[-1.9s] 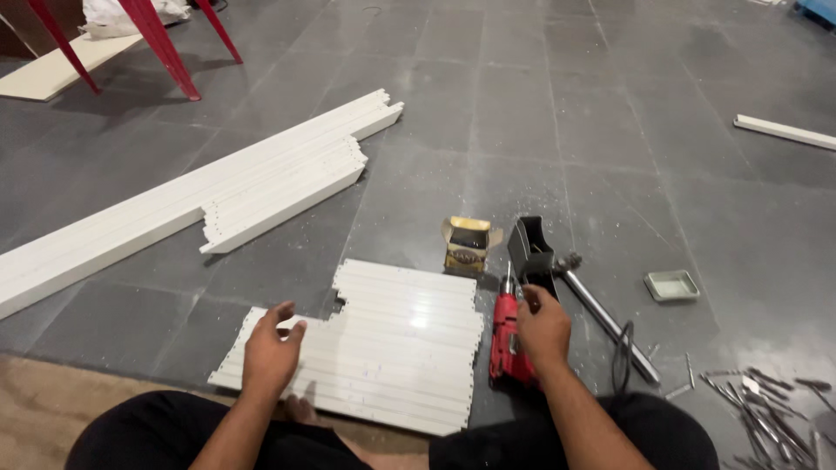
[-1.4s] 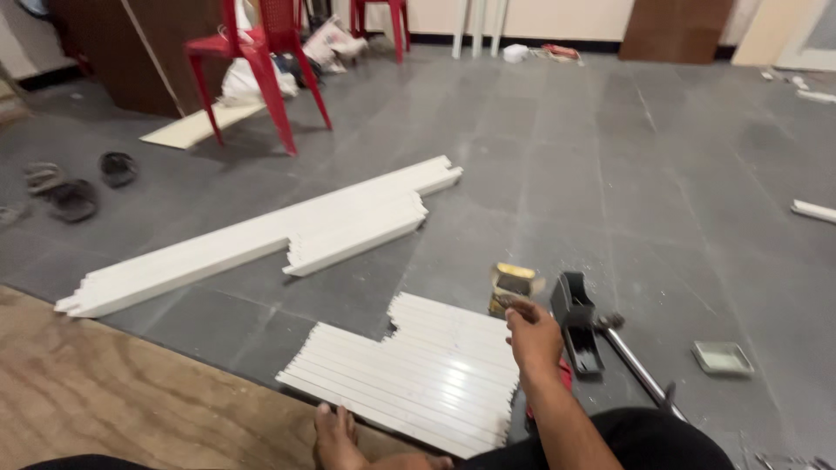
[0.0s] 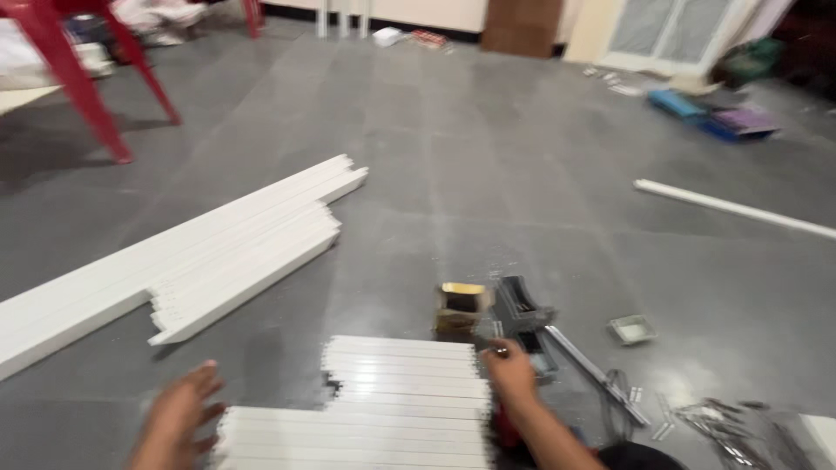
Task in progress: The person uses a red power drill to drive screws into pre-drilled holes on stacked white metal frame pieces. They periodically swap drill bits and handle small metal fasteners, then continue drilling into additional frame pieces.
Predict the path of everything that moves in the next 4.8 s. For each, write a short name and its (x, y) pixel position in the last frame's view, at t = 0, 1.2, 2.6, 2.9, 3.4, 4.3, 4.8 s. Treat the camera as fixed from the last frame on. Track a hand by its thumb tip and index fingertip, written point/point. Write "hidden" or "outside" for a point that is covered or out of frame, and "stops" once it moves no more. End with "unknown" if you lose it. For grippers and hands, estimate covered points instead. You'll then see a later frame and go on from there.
long white mitered frame piece: hidden (269, 247) (267, 298) (244, 307) (415, 311) outside outside
long white mitered frame piece: (248, 290) (285, 255) (299, 301) (285, 331) stops
left hand: (210, 367)/(209, 373) (191, 322)/(186, 325) (194, 332)/(186, 332) (121, 350)/(99, 350) (337, 383)/(297, 337) outside/(305, 440) outside/(300, 458)
right hand: (481, 353)/(488, 344) (276, 280)/(266, 272) (272, 331)/(259, 326) (268, 301)/(253, 296) (432, 265)/(442, 243) (454, 463)/(450, 460) (455, 452)/(454, 445)

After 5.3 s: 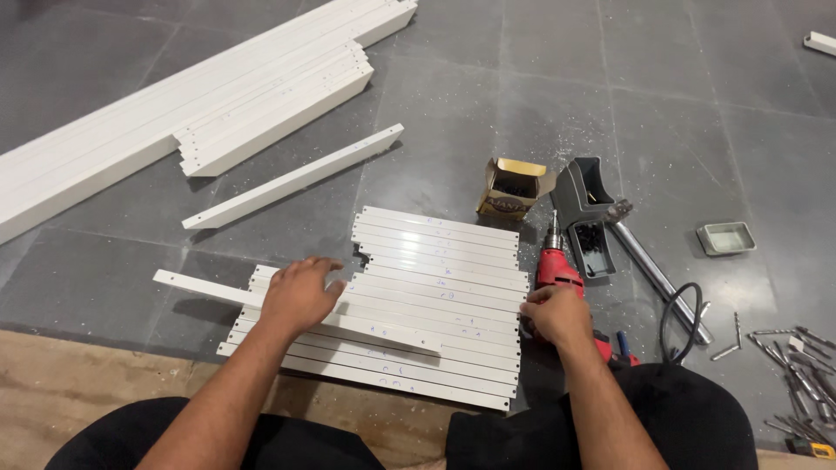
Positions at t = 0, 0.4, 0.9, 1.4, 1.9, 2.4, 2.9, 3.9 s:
long white mitered frame piece: (298, 315) (298, 315) (298, 315) (298, 315) (298, 315) (270, 320) (156, 372) (286, 398)
short white mitered frame piece: (438, 292) (438, 292) (429, 293) (427, 283) (280, 280) (193, 289) (205, 232) (265, 240)
left hand: (340, 288)/(337, 269) (345, 284)/(338, 279) (344, 282)/(337, 279) (334, 266)/(333, 264) (86, 295)/(152, 284) (193, 279)/(219, 283) (197, 248)/(235, 249) (315, 275)/(294, 264)
right hand: (524, 308)/(530, 302) (513, 311)/(519, 305) (521, 312)/(520, 307) (533, 297)/(531, 303) (428, 272)/(421, 267) (385, 339)/(393, 298) (394, 335)/(381, 313) (350, 314)/(348, 300)

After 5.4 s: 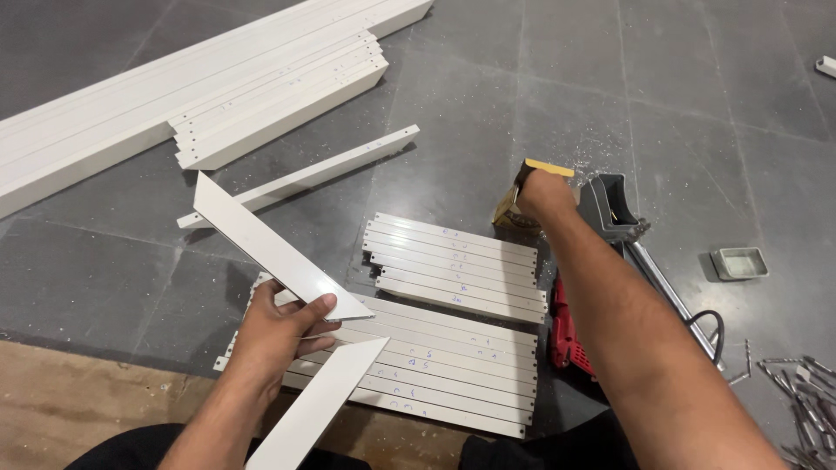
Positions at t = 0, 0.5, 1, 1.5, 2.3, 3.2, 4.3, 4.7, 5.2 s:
long white mitered frame piece: (313, 409) (314, 422) (307, 445) (300, 454) (297, 457) (295, 458) (280, 448) (282, 416) (248, 376)
short white mitered frame piece: (274, 253) (284, 251) (283, 262) (277, 274) (275, 277) (264, 273) (265, 282) (245, 258) (204, 202)
red power drill: (567, 334) (567, 334) (567, 334) (567, 334) (567, 334) (567, 334) (563, 310) (578, 300) (767, 262)
long silver screw: hidden hidden (438, 362) (418, 378) (395, 372) (391, 368) (378, 377) (364, 336) (343, 289)
left hand: (329, 294)/(293, 284) (335, 299)/(300, 282) (334, 307)/(309, 291) (333, 314)/(312, 300) (333, 319)/(317, 305) (335, 321)/(316, 302) (336, 340)/(321, 322) (320, 311)/(314, 298) (295, 257)/(287, 247)
right hand: (527, 197)/(533, 191) (537, 191)/(540, 184) (465, 347)/(463, 345) (443, 403)/(438, 384) (405, 385)/(404, 371) (392, 381)/(396, 368) (558, 366)/(589, 297) (580, 350)/(598, 285) (825, 316)/(740, 273)

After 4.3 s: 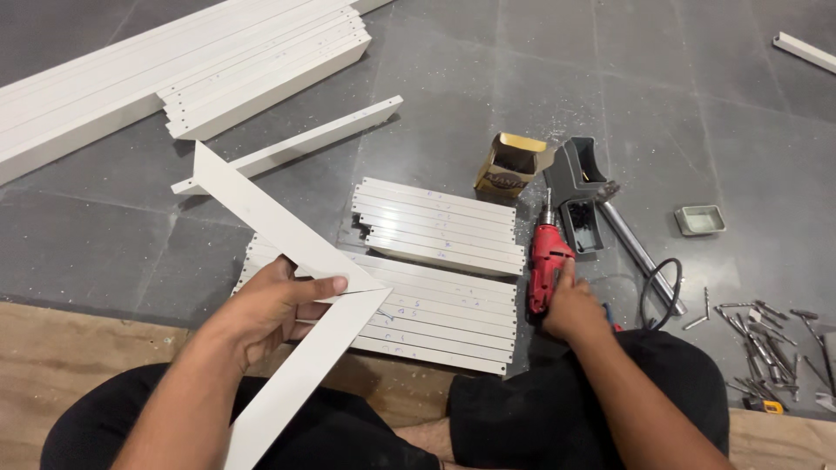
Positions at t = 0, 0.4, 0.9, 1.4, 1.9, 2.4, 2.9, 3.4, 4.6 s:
long white mitered frame piece: (298, 372) (298, 345) (271, 304) (263, 321) (266, 321) (266, 321) (261, 333) (259, 336) (254, 332)
short white mitered frame piece: (277, 225) (257, 201) (220, 143) (218, 161) (222, 166) (220, 164) (205, 166) (201, 171) (183, 163)
red power drill: (550, 268) (565, 257) (737, 207) (507, 331) (506, 333) (501, 331) (490, 332) (482, 336) (461, 324)
long silver screw: (384, 315) (371, 279) (352, 232) (345, 243) (345, 244) (345, 242) (337, 255) (332, 256) (324, 254)
left hand: (347, 277)/(328, 267) (330, 251)/(321, 245) (309, 197)/(296, 193) (298, 212)/(293, 210) (298, 211)/(295, 212) (295, 214)/(292, 224) (293, 223)/(289, 235) (288, 224)/(287, 237) (282, 228)/(284, 240)
right hand: (545, 318)/(574, 255) (566, 303)/(584, 243) (781, 247)/(711, 218) (553, 354)/(506, 332) (549, 358)/(505, 334) (544, 347)/(500, 330) (526, 351)/(492, 333) (518, 355)/(483, 332) (493, 347)/(465, 332)

